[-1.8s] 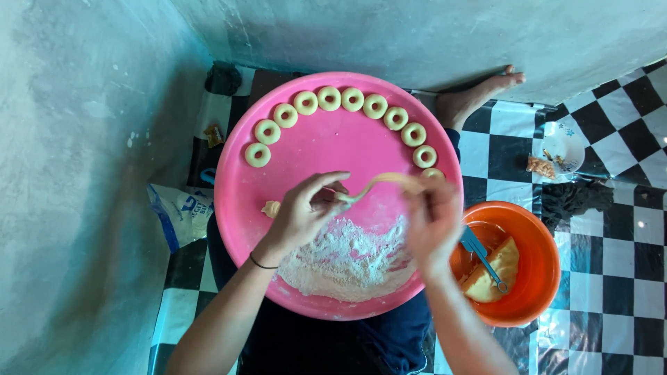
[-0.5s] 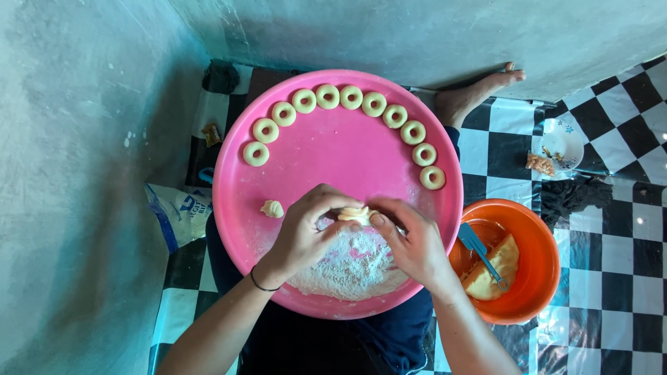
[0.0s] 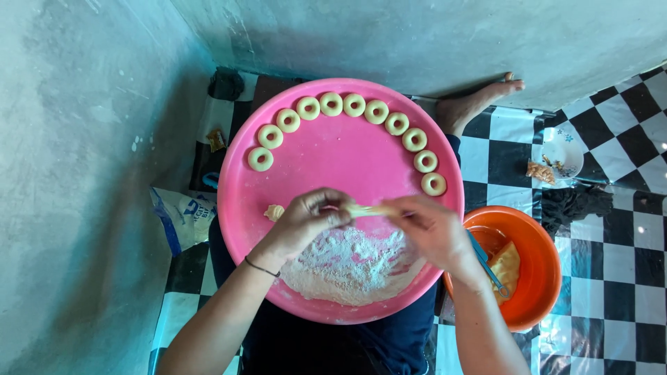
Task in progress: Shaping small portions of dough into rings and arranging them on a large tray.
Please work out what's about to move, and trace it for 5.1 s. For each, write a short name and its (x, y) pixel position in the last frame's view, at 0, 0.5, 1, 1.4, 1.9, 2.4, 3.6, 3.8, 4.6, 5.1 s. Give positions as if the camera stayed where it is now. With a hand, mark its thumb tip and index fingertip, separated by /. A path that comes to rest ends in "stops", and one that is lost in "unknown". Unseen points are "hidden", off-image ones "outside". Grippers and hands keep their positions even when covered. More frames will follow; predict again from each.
pale dough piece: (367, 210) (362, 208) (363, 208) (363, 212) (349, 232) (359, 222) hidden hidden hidden (390, 181)
left hand: (349, 217)/(354, 203) (352, 219)/(353, 182) (357, 212)/(361, 185) (356, 221)/(359, 209) (331, 213)/(337, 201) (351, 231)/(362, 206) (314, 187)/(356, 172) (341, 207)/(376, 177) (369, 214)/(385, 192) (314, 178)/(323, 169)
right hand: (389, 217)/(386, 206) (372, 198)/(378, 192) (374, 218)/(372, 203) (374, 218)/(374, 202) (375, 263)/(370, 254) (365, 227)/(370, 221) (327, 243)/(327, 194) (339, 263)/(349, 184) (358, 217)/(359, 174) (388, 182)/(387, 170)

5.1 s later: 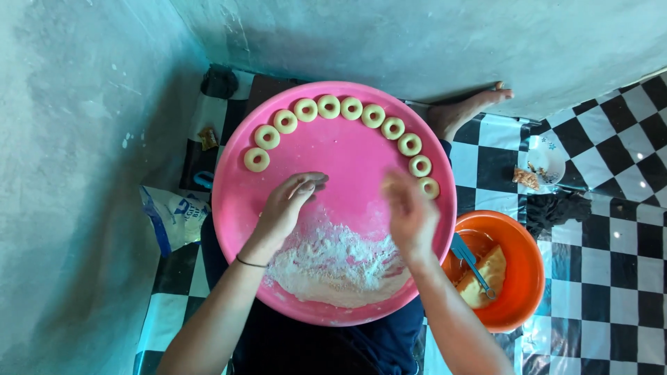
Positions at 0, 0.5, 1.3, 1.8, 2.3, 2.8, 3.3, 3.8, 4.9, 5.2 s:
pale dough piece: (389, 186) (355, 187) (355, 187) (353, 189) (352, 190) (372, 184) (363, 216) (367, 204) (314, 206) hidden
left hand: (314, 182)/(323, 173) (325, 200)/(330, 188) (321, 204)/(328, 194) (321, 203)/(332, 192) (324, 204)/(330, 189) (323, 200)/(327, 183) (362, 225)/(359, 211) (338, 210)/(338, 194) (315, 180)/(313, 209) (303, 228)/(316, 226)
right hand: (386, 187)/(386, 175) (380, 164)/(375, 155) (348, 149)/(343, 167) (350, 170)/(338, 183) (357, 189)/(361, 179) (381, 186)/(381, 174) (375, 222)/(375, 207) (408, 207)/(402, 198) (377, 218)/(380, 193) (290, 303)/(303, 231)

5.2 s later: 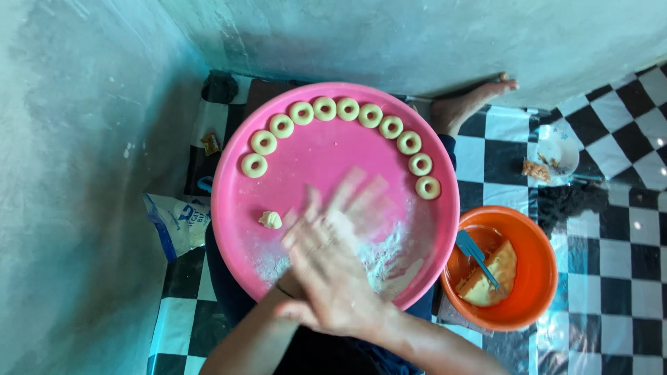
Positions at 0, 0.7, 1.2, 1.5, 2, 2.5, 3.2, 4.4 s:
left hand: (287, 236)/(300, 233) (314, 215)/(370, 210) (327, 226)/(355, 201) (289, 196)/(334, 181) (323, 202)/(323, 186) stops
right hand: (277, 313)/(287, 238) (283, 319)/(288, 260) (312, 262)/(328, 211) (339, 259)/(328, 237) (363, 185)/(359, 154) (353, 221)/(340, 200) (361, 189)/(358, 165) (338, 199)/(324, 185)

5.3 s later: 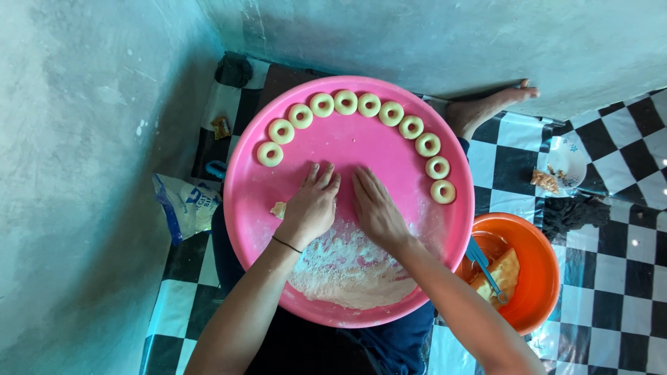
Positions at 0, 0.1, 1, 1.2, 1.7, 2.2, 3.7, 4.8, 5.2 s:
right hand: (354, 199)/(350, 175) (350, 177)/(349, 153) (361, 201)/(352, 182) (359, 171)/(355, 148) (351, 170)/(348, 146) (353, 165)/(357, 143) (359, 163)/(364, 142) (345, 180)/(340, 158) (365, 164)/(371, 143)

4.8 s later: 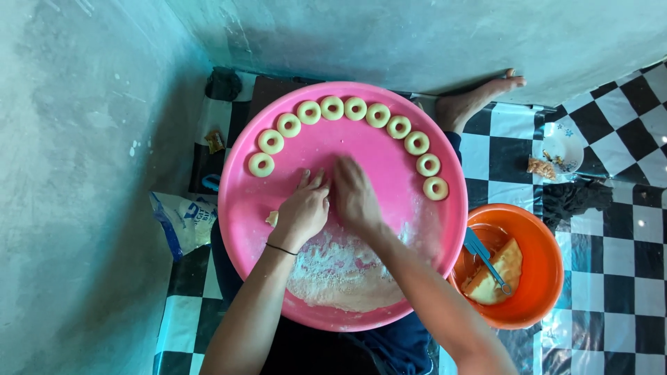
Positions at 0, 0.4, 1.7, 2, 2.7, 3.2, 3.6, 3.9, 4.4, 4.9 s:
right hand: (337, 184)/(330, 163) (356, 167)/(360, 145) (351, 203)/(348, 187) (339, 178)/(339, 160) (357, 194)/(344, 173) (355, 199)/(343, 179) (340, 179)/(335, 159) (370, 180)/(371, 164) (373, 197)/(375, 190) (368, 200)/(371, 191)

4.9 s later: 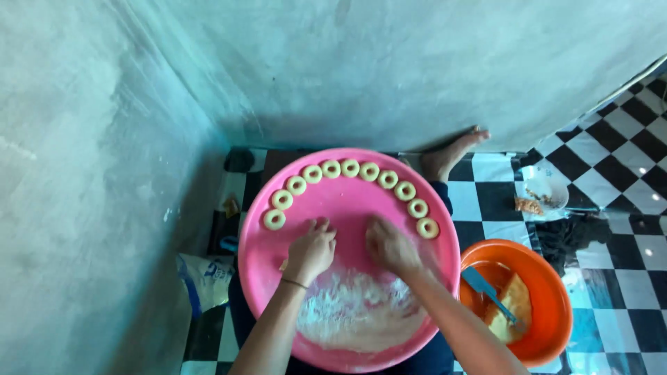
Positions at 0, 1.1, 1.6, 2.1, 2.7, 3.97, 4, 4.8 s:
left hand: (332, 240)/(335, 234) (329, 239)/(334, 233) (328, 242)/(332, 233) (330, 244)/(333, 228) (328, 243)/(332, 230) (329, 242)/(334, 229) (330, 242)/(334, 229) (344, 240)/(349, 226)
right hand: (368, 245)/(370, 237) (363, 216)/(369, 202) (367, 217)/(371, 203) (359, 218)/(364, 208) (356, 218)/(355, 207) (360, 249)/(351, 233) (368, 249)/(359, 234) (408, 231)/(398, 208)

